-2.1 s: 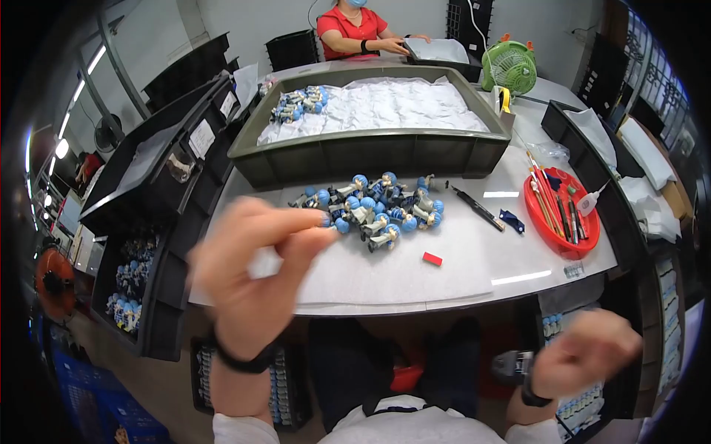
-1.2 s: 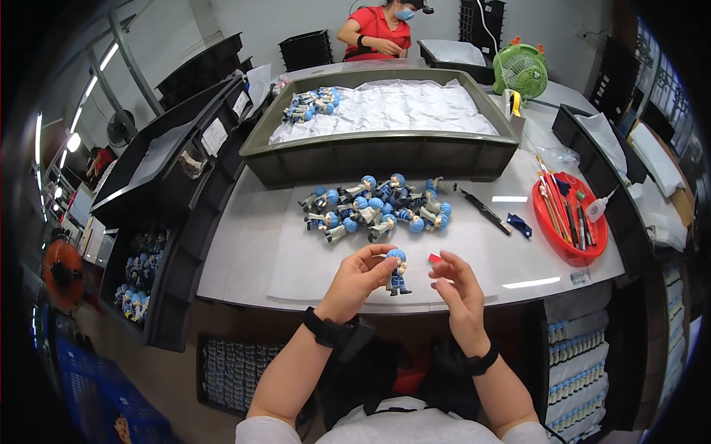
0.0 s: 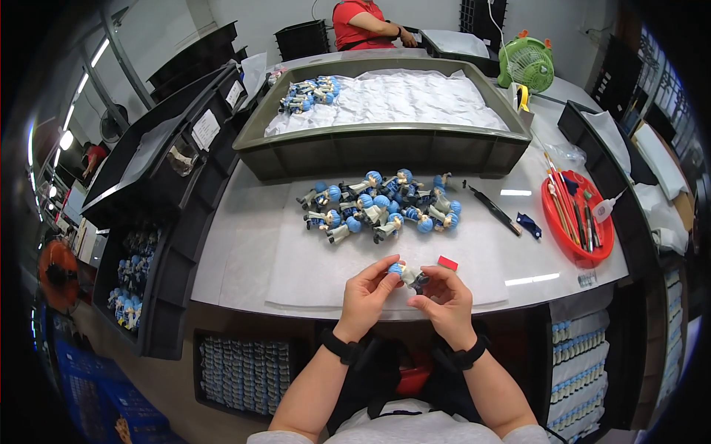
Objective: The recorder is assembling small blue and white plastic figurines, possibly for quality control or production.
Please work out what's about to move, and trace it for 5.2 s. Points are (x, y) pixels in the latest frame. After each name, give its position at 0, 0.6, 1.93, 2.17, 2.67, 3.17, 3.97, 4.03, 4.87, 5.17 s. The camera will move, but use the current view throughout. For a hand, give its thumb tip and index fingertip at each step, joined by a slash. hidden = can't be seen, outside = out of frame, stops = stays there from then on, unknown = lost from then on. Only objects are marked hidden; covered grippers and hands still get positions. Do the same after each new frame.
blue-haired figurine: (323, 199) (323, 199) (323, 199) (323, 199) (333, 195) (395, 273) (396, 270) (396, 270) (404, 272) (397, 270)
left hand: (396, 276)/(398, 256) (393, 280)/(393, 260) (392, 286)/(394, 275) (403, 279)/(408, 267) (328, 200)/(338, 188) (384, 252)/(392, 240) (386, 267)/(385, 248) (385, 267)/(384, 247) (387, 267)/(391, 250) (382, 268)/(377, 239)
right hand: (408, 300)/(422, 269) (409, 289)/(415, 274) (569, 324)/(573, 323) (586, 309)/(591, 303) (494, 323)/(497, 311) (417, 290)/(417, 267) (403, 292)/(417, 254) (403, 292)/(417, 254) (405, 292)/(412, 265) (404, 293)/(408, 265)

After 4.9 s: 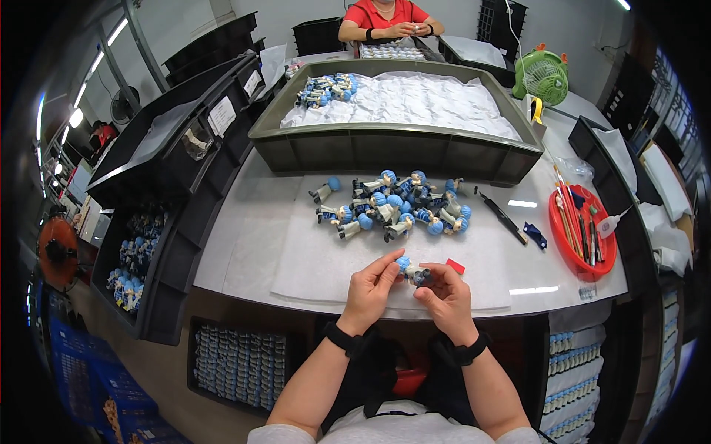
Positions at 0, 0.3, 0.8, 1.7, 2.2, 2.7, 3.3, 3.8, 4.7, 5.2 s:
blue-haired figurine: (413, 272) (406, 270) (411, 273) (575, 345) hidden hidden hidden hidden hidden hidden
blue-haired figurine: (324, 190) (324, 190) (324, 190) (324, 190) (324, 190) (324, 190) (325, 178) (404, 273) (412, 272) (413, 273)
left hand: (397, 266)/(401, 250) (392, 266)/(389, 238) (393, 273)/(396, 256) (369, 264)/(373, 253) (390, 271)/(393, 261) (404, 252)/(407, 243) (336, 185)/(333, 170) (395, 265)/(404, 243) (400, 268)/(404, 251) (404, 270)/(403, 252)
right hand: (413, 292)/(421, 266) (411, 293)/(418, 265) (410, 288)/(415, 270) (576, 345)/(580, 348) (572, 343)/(575, 344) (591, 334)/(596, 334) (542, 329)/(546, 319) (415, 299)/(422, 266) (412, 296)/(430, 259) (420, 290)/(435, 258)

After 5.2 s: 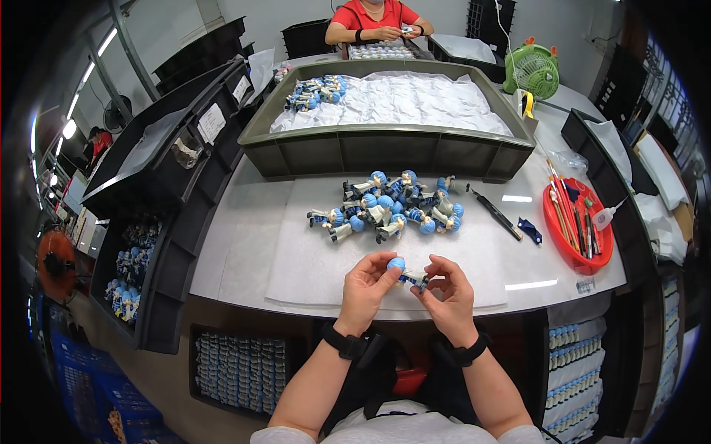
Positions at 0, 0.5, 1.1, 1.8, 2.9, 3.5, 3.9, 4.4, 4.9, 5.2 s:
blue-haired figurine: (407, 273) (405, 273) (424, 286) (422, 289) (424, 289) (430, 295) (432, 296) stops
small red block: (450, 264) (449, 264) (462, 270) (431, 272) (433, 280) (451, 282) (450, 292) (444, 295) (452, 294) (455, 295)
left hand: (398, 270)/(397, 253) (399, 271)/(396, 254) (427, 302)/(424, 279) (424, 301)/(420, 279) (423, 302)/(421, 283) (423, 297)/(425, 279) (425, 293)/(430, 275) (429, 294)/(434, 276) stops
right hand: (414, 290)/(429, 258) (458, 276)/(457, 251) (461, 278)/(462, 264) (435, 276)/(435, 269) (438, 275)/(440, 273) (454, 285)/(454, 281) (455, 294)/(455, 292) (452, 293)/(453, 291) (458, 295)/(460, 295) (460, 294)/(461, 293)

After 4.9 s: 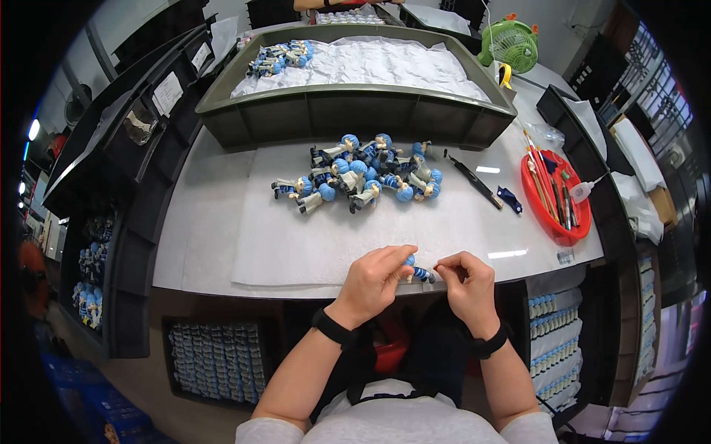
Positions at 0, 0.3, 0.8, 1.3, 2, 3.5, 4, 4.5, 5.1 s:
blue-haired figurine: (419, 270) (419, 270) (420, 271) (421, 271) (419, 269) (419, 273) (417, 271) (404, 269) (398, 261)
small red block: (435, 266) (438, 267) (429, 264) (429, 265) (423, 254) (441, 243) (449, 249) (437, 241) (437, 241)
black craft knife: (475, 182) (475, 182) (475, 182) (475, 182) (475, 182) (475, 182) (475, 182) (475, 182) (491, 182)
left hand: (414, 271)/(415, 250) (413, 272)/(416, 250) (415, 272)/(419, 251) (413, 273)/(418, 252) (413, 272)/(416, 251) (413, 275)/(414, 255) (403, 273)/(414, 253) (393, 264)/(407, 248) (413, 283)/(410, 238)
right hand: (441, 267)/(443, 267) (443, 266)/(445, 265) (435, 261)/(435, 259) (435, 261)/(435, 260) (430, 252)/(443, 249) (445, 245)/(459, 248) (451, 248)/(465, 248) (484, 203)/(488, 187) (492, 184)/(483, 169)

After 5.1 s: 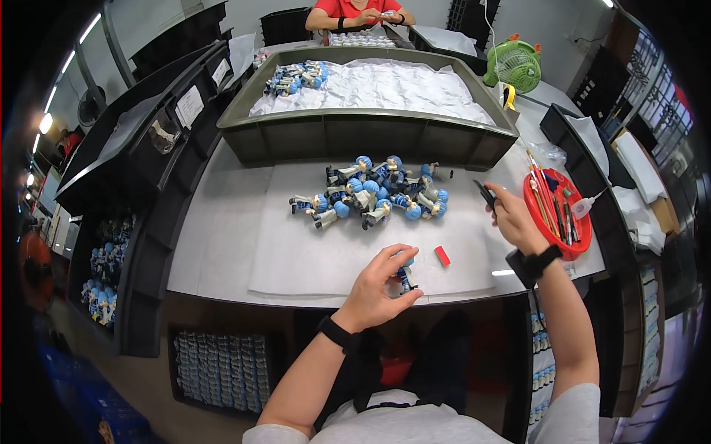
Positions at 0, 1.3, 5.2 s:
blue-haired figurine: (404, 275) (416, 284) hidden
black craft knife: (492, 202) (467, 281) (466, 290)
right hand: (493, 203)/(485, 190) (428, 299)/(437, 289) (432, 298)/(439, 293)

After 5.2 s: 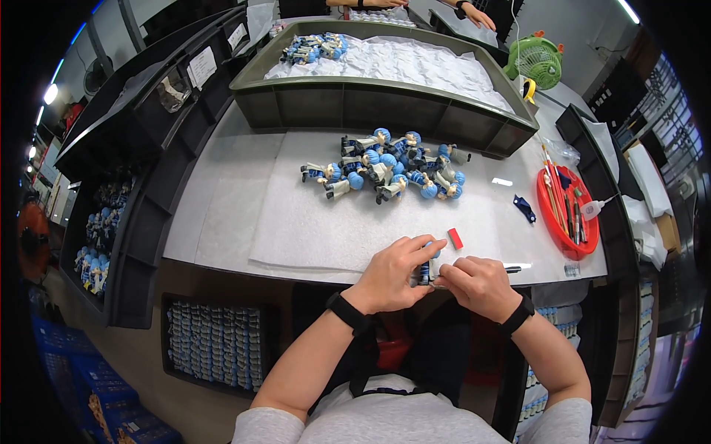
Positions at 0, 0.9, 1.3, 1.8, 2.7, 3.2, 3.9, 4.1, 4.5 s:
small red block: (454, 238) (454, 238) (459, 248) (427, 272) (429, 277) (425, 277) stops
black craft knife: (481, 274) (496, 193) stops
right hand: (442, 281)/(449, 276) (467, 211)/(470, 203) (459, 256)/(459, 243) (437, 276)/(434, 268) (444, 275)/(452, 277) (440, 275)/(452, 278) stops

